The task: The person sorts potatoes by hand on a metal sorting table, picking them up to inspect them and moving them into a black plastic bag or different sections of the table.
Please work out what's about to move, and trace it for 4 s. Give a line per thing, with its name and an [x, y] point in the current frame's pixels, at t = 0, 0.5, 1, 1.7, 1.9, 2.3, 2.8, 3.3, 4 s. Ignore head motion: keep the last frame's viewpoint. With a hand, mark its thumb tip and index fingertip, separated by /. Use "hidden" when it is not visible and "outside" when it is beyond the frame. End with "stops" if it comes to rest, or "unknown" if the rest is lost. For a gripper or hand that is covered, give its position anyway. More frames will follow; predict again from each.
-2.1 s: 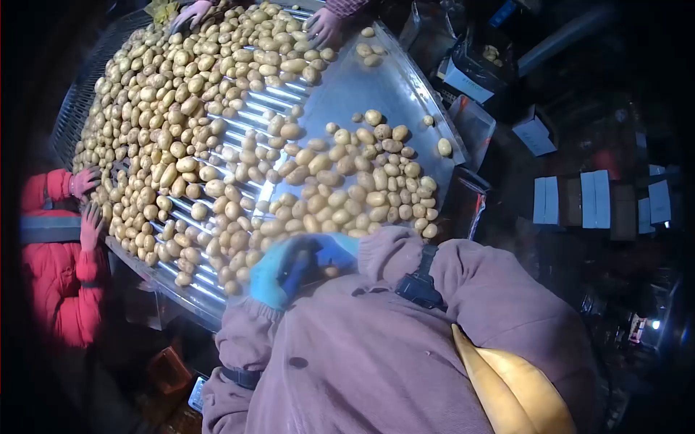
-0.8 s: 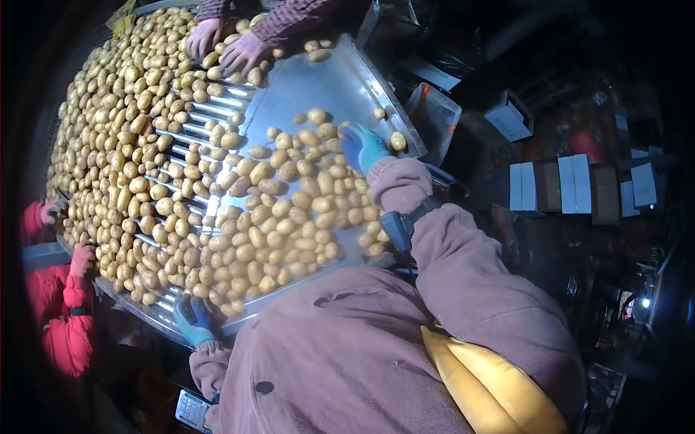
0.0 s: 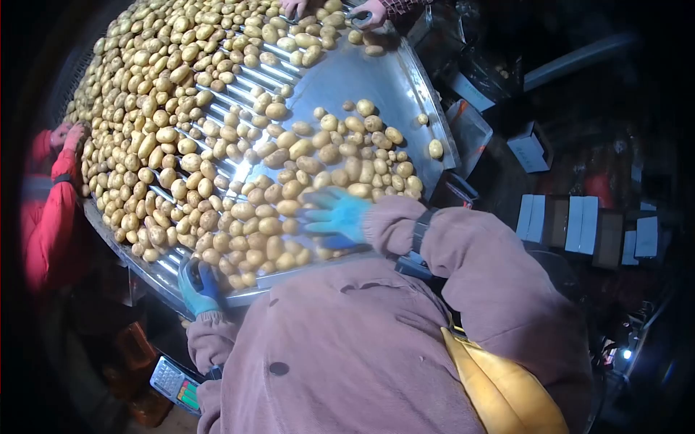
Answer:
left hand: [204, 265]/[196, 260] [202, 265]/[195, 261] [200, 267]/[191, 262] [203, 263]/[185, 257] [224, 245]/[201, 241] [271, 244]/[259, 213] [231, 203]/[194, 187] [206, 243]/[198, 220] [192, 189]/[186, 178]
right hand: [323, 242]/[303, 228] [366, 160]/[356, 144] [221, 163]/[206, 137] [256, 270]/[237, 269] [265, 256]/[249, 252] [325, 221]/[310, 208] [361, 189]/[355, 173] [193, 171]/[183, 157] [206, 162]/[205, 152]

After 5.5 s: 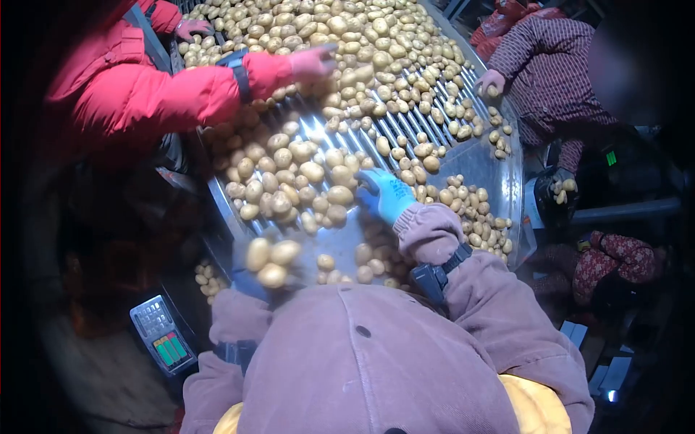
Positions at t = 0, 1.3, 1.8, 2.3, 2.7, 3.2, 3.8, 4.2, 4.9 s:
round yellow potato: hidden [323, 236] [200, 287] hidden hidden hidden hidden hidden hidden
long yellow potato: hidden [347, 215] [381, 196] hidden hidden hidden hidden hidden hidden
pair of yellow potatoes: hidden hidden hidden hidden hidden [344, 168] [371, 232] [346, 254] [270, 281]
round brownish potato: hidden hidden hidden hidden [358, 176] [441, 236] [415, 261] [496, 250] hidden
left hand: [241, 246]/[273, 235] [327, 232]/[326, 217] [179, 271]/[191, 268] [216, 226]/[213, 218] [320, 178]/[319, 152] [342, 165]/[342, 166] [384, 238]/[367, 202] [341, 236]/[350, 226] [240, 271]/[261, 256]
right hand: [357, 193]/[353, 175] [344, 221]/[333, 206] [396, 175]/[370, 187] [352, 162]/[359, 158] [356, 179]/[360, 171] [448, 221]/[431, 218] [407, 256]/[399, 236] [492, 248]/[498, 234] [522, 229]/[509, 217]

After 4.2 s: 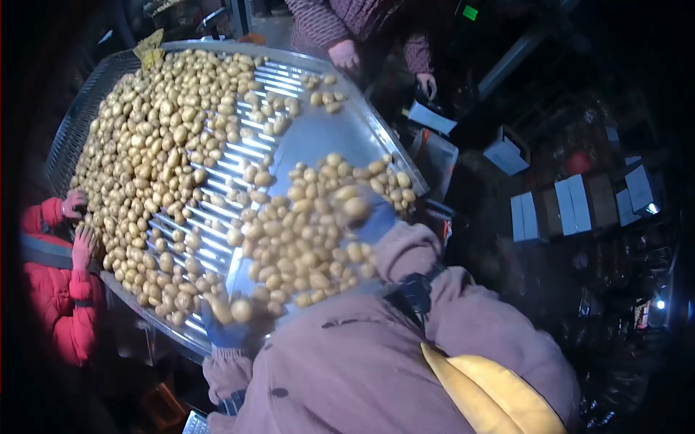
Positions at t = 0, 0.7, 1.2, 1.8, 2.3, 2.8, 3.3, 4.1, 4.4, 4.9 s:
pair of yellow potatoes: [230, 310] [206, 360] hidden hidden hidden hidden hidden hidden hidden hidden
small yellow potato: hidden hidden hidden hidden hidden hidden [182, 323] [175, 397] hidden hidden
left hand: [210, 303]/[223, 287] [182, 366]/[191, 346] [171, 359]/[163, 355] [186, 309]/[174, 285] [194, 333]/[183, 320] [214, 329]/[200, 316] [181, 324]/[187, 317] [174, 393]/[172, 389] [187, 343]/[181, 329] [194, 263]/[184, 251]
right hand: [349, 210]/[344, 193] [384, 160]/[368, 158] [309, 190]/[306, 187] [257, 268]/[257, 269] [228, 293]/[219, 283] [233, 305]/[222, 304] [245, 278]/[238, 272] [232, 273]/[229, 265] [195, 254]/[183, 242] [205, 260]/[192, 252]

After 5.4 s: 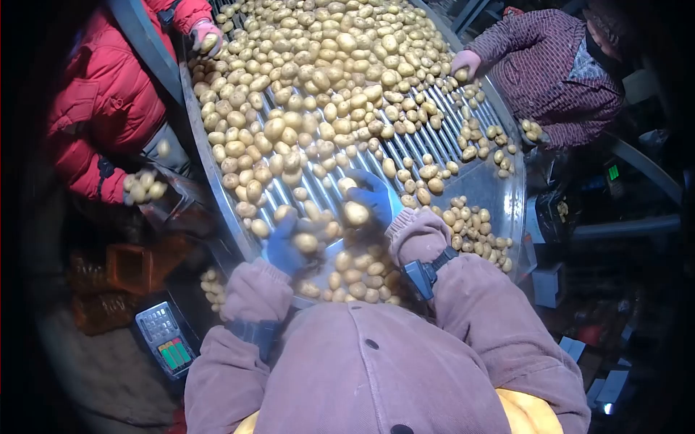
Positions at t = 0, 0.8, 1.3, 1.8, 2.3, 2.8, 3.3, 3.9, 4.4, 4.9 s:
oval yellow potato: [306, 242] [189, 303] hidden hidden hidden hidden hidden hidden hidden hidden
small oval potato: hidden hidden hidden hidden [312, 201] [204, 296] hidden hidden hidden hidden
left hand: [299, 211]/[325, 219] [173, 285]/[201, 284] [276, 200]/[257, 172] [316, 199]/[302, 177] [329, 227]/[323, 209] [215, 293]/[200, 281] [270, 215]/[263, 201] [287, 235]/[289, 226] [253, 170]/[237, 165] [264, 190]/[254, 186]
right hand: [347, 195]/[345, 177] [390, 215]/[388, 205] [402, 237]/[400, 228] stops

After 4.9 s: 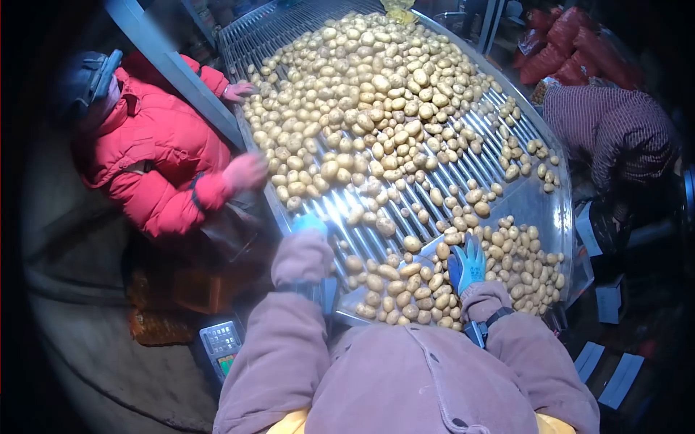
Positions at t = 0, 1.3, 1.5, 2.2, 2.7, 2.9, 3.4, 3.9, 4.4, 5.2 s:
left hand: [327, 224]/[318, 221] [317, 224]/[317, 207] [322, 224]/[320, 214] [317, 222]/[313, 206] [283, 279]/[276, 271] [338, 240]/[331, 225] [353, 222]/[348, 213] [370, 220]/[362, 201] [322, 226]/[349, 227] [285, 261]/[286, 256]

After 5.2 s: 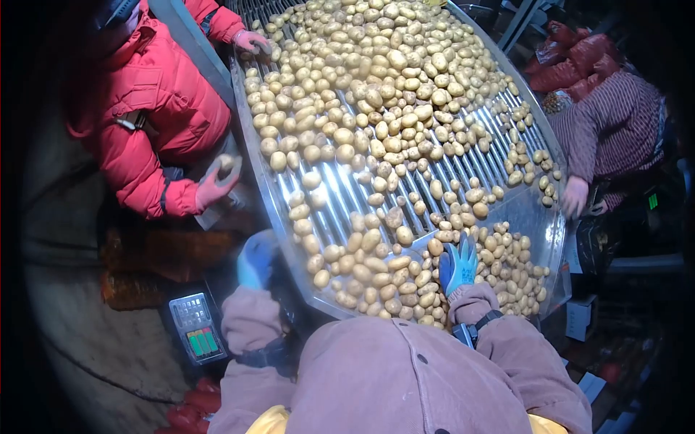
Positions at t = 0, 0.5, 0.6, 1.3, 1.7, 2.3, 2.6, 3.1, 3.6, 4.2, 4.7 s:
handful of yellow potatoes: hidden hidden hidden hidden hidden hidden [389, 227] [337, 236] hidden hidden hidden
left hand: [266, 240]/[267, 233] [322, 161]/[322, 140] [320, 160]/[318, 144] [377, 147]/[359, 130] [397, 194]/[385, 173] [404, 223]/[397, 205] [395, 241]/[393, 216] [334, 242]/[342, 227] [217, 282]/[218, 278] [290, 187]/[296, 175] [304, 199]/[313, 181]
right hand: [445, 256]/[448, 245] [444, 256]/[449, 244] [444, 257]/[449, 245] [447, 257]/[450, 245] [447, 256]/[451, 246] [447, 255]/[452, 244] [447, 255]/[449, 243] [446, 256]/[450, 246] [372, 225]/[368, 200] [381, 207]/[376, 188] [407, 193]/[408, 179]

